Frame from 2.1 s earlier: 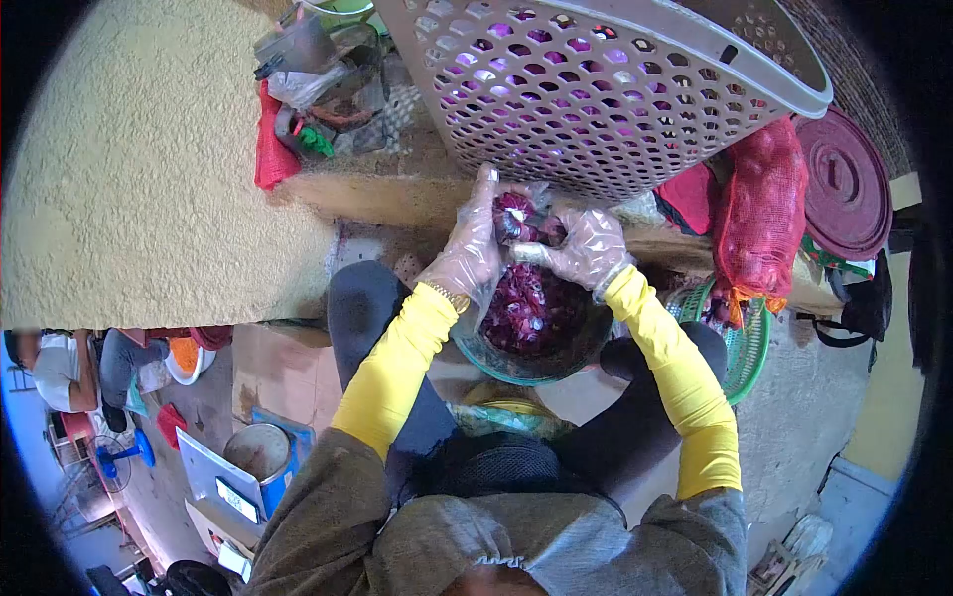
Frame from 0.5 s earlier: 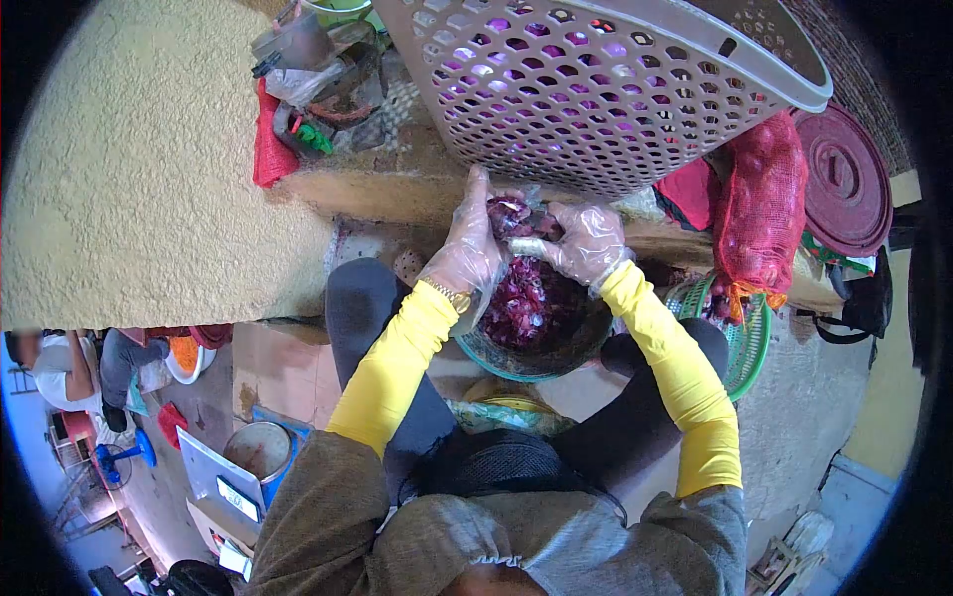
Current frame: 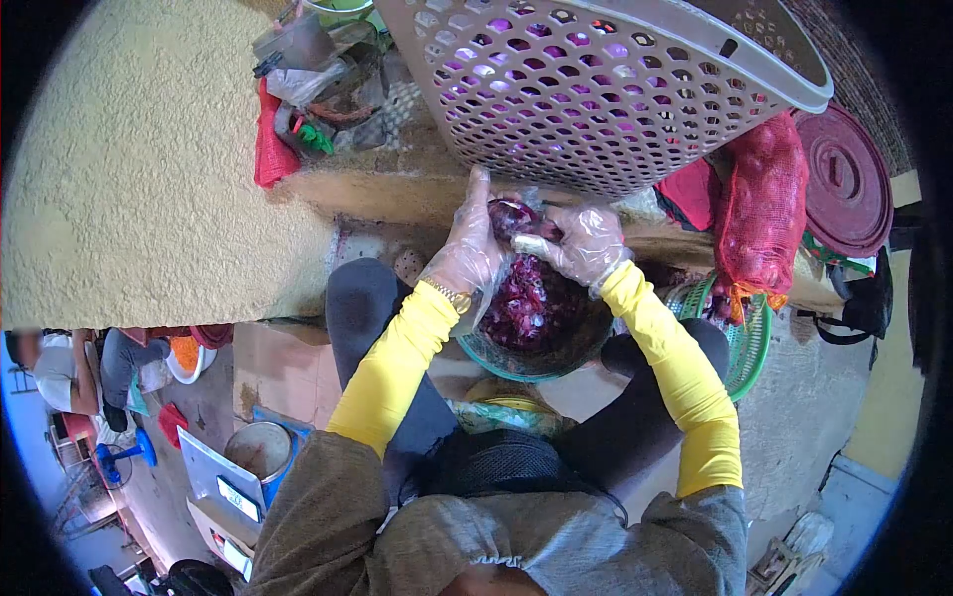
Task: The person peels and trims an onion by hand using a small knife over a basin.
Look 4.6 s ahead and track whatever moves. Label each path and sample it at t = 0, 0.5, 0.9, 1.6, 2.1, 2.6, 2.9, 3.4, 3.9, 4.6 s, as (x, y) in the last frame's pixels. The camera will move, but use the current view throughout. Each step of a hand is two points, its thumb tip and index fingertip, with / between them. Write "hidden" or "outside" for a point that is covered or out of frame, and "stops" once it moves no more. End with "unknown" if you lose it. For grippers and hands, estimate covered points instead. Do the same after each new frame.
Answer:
small knife with pink handle: (542, 225) (543, 259) (538, 237) (545, 216) stops
left hand: (474, 165)/(515, 196) (466, 168)/(503, 187) (484, 174)/(516, 180) (482, 168)/(525, 178) (488, 164)/(528, 187) (492, 165)/(526, 186) (488, 161)/(528, 190) (487, 163)/(526, 192) (497, 169)/(521, 184) (496, 171)/(523, 187)
right hand: (520, 248)/(550, 231) (520, 283)/(550, 261) (518, 273)/(546, 244) (518, 248)/(551, 224) (526, 252)/(550, 204) stops

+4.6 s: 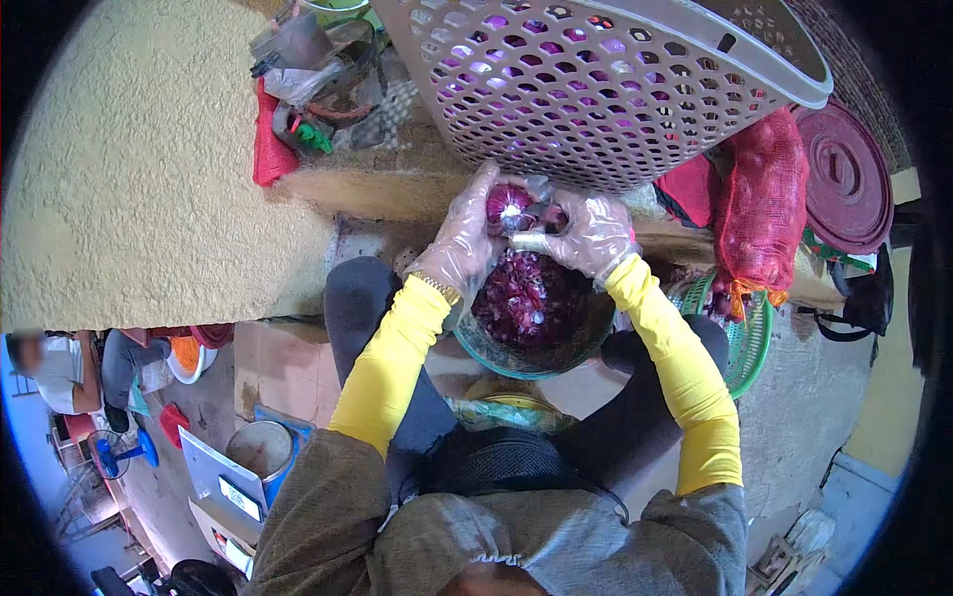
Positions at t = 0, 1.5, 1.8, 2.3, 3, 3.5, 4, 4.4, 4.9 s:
small knife with pink handle: (545, 212) (539, 210) (541, 210) (543, 214) (544, 221) (547, 213) (544, 238) (538, 238) (543, 216)
left hand: (494, 168)/(522, 184) (488, 168)/(514, 173) (489, 167)/(514, 174) (485, 167)/(509, 175) (482, 165)/(509, 171) (486, 164)/(529, 182) (491, 168)/(520, 194) (480, 175)/(488, 174) (473, 162)/(513, 174)
right hand: (521, 244)/(550, 208) (511, 237)/(529, 189) (516, 234)/(532, 194) (520, 229)/(540, 212) (513, 247)/(536, 203) (516, 234)/(536, 192) (517, 266)/(547, 242) (517, 268)/(543, 242) (515, 245)/(533, 200)

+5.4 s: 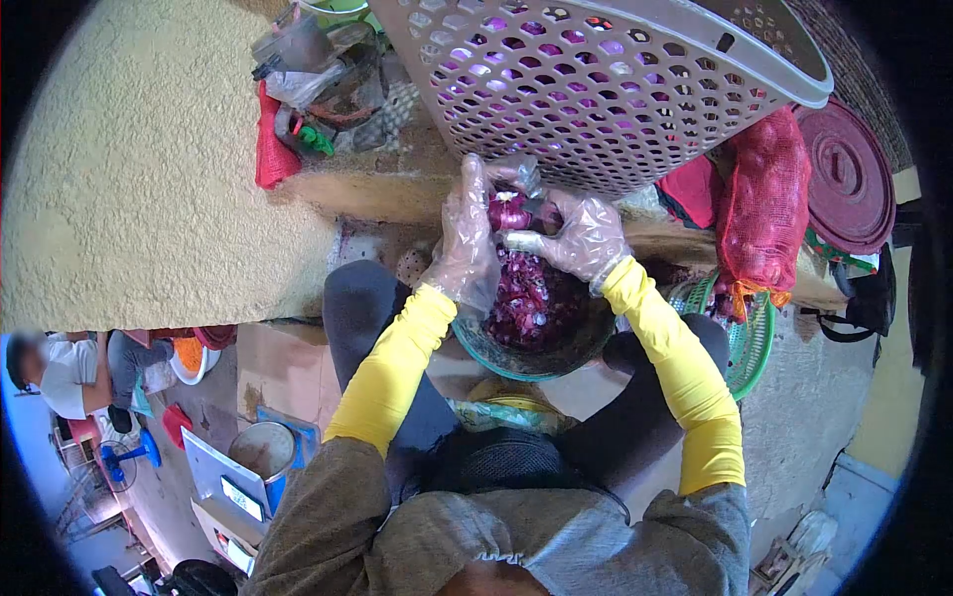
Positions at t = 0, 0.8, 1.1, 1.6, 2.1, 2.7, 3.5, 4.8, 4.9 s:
small knife with pink handle: (543, 213) (538, 217) (538, 230) (541, 216) (539, 218) (535, 221) (536, 251) (545, 208) (545, 210)
left hand: (469, 159)/(515, 177) (466, 160)/(513, 179) (468, 159)/(516, 181) (475, 159)/(521, 186) (483, 164)/(519, 188) (491, 173)/(514, 184) (466, 161)/(508, 182) (499, 177)/(511, 176) (505, 183)/(519, 183)
right hand: (514, 243)/(540, 206) (509, 242)/(540, 232) (510, 248)/(539, 244) (509, 253)/(534, 207) (511, 248)/(540, 225) (511, 244)/(536, 239) (512, 277)/(542, 256) (519, 227)/(558, 210) (516, 234)/(546, 203)

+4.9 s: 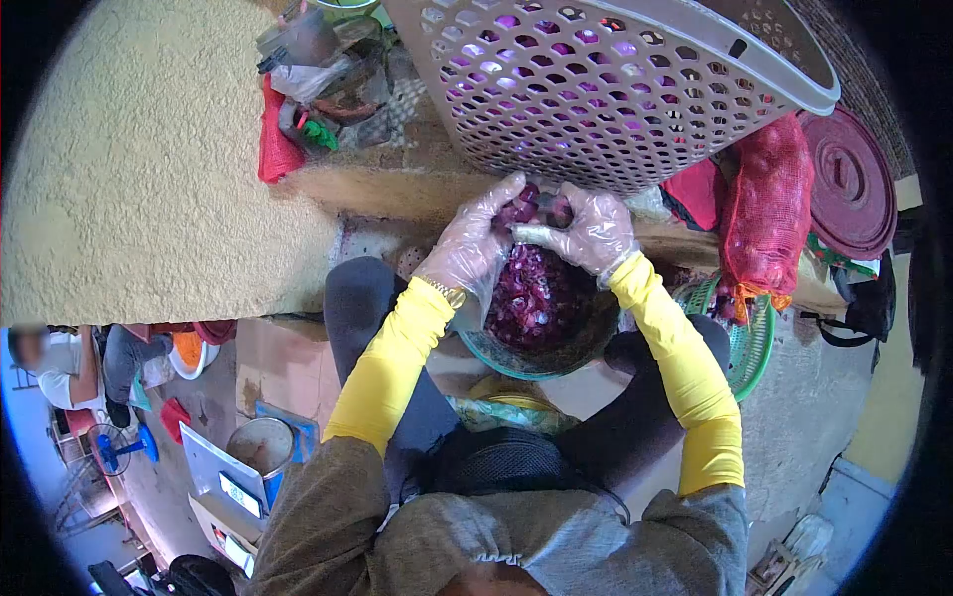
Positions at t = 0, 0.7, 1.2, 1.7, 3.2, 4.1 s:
small knife with pink handle: (552, 209) (559, 204) (557, 186) (553, 189) (547, 203) (547, 201)
left hand: (512, 181)/(526, 182) (514, 190)/(519, 174) (510, 188)/(523, 176) (497, 172)/(514, 172) (493, 173)/(508, 177) (493, 173)/(505, 173)
right hand: (523, 233)/(554, 202) (528, 238)/(556, 202) (538, 198)/(548, 192) (537, 207)/(549, 188) (529, 230)/(547, 194) (529, 222)/(556, 196)

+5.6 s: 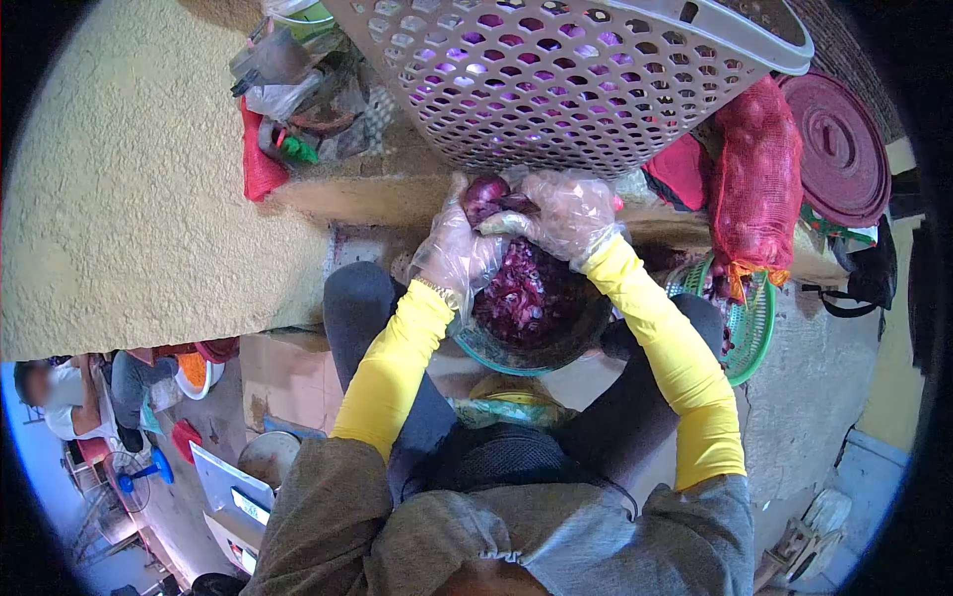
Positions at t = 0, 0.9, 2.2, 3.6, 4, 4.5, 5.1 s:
left hand: (461, 171)/(500, 175) (442, 169)/(507, 162) (465, 170)/(474, 170) (465, 169)/(487, 169) (462, 163)/(485, 164) (442, 164)/(459, 160) (443, 167)/(468, 159)
right hand: (495, 228)/(517, 183) (492, 226)/(509, 218) (491, 243)/(518, 228) (503, 227)/(540, 186) (498, 226)/(537, 192) (484, 218)/(526, 196) (485, 231)/(526, 201)

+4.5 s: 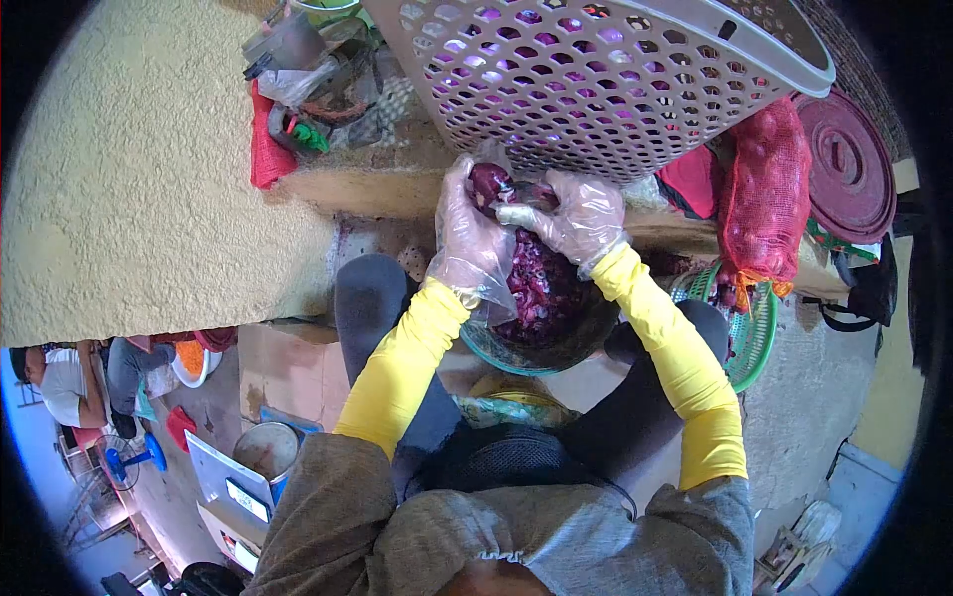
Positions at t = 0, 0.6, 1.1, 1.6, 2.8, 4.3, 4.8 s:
red onion: (490, 186) (488, 190) (499, 185) (502, 182) (518, 180) (506, 170) (505, 171)
small knife with pink handle: (536, 194) (536, 198) (546, 193) (547, 184) (563, 180) (545, 188) (541, 191)
left hand: (461, 159)/(478, 156) (463, 162)/(488, 156) (480, 161)/(516, 154) (485, 165)/(511, 146) (492, 158)/(532, 153) (481, 155)/(499, 143) (475, 160)/(504, 147)
right hand: (502, 217)/(544, 196) (503, 229)/(544, 201) (519, 223)/(566, 197) (525, 210)/(563, 189) (533, 199)/(580, 187) (510, 204)/(545, 200) (513, 203)/(534, 213)

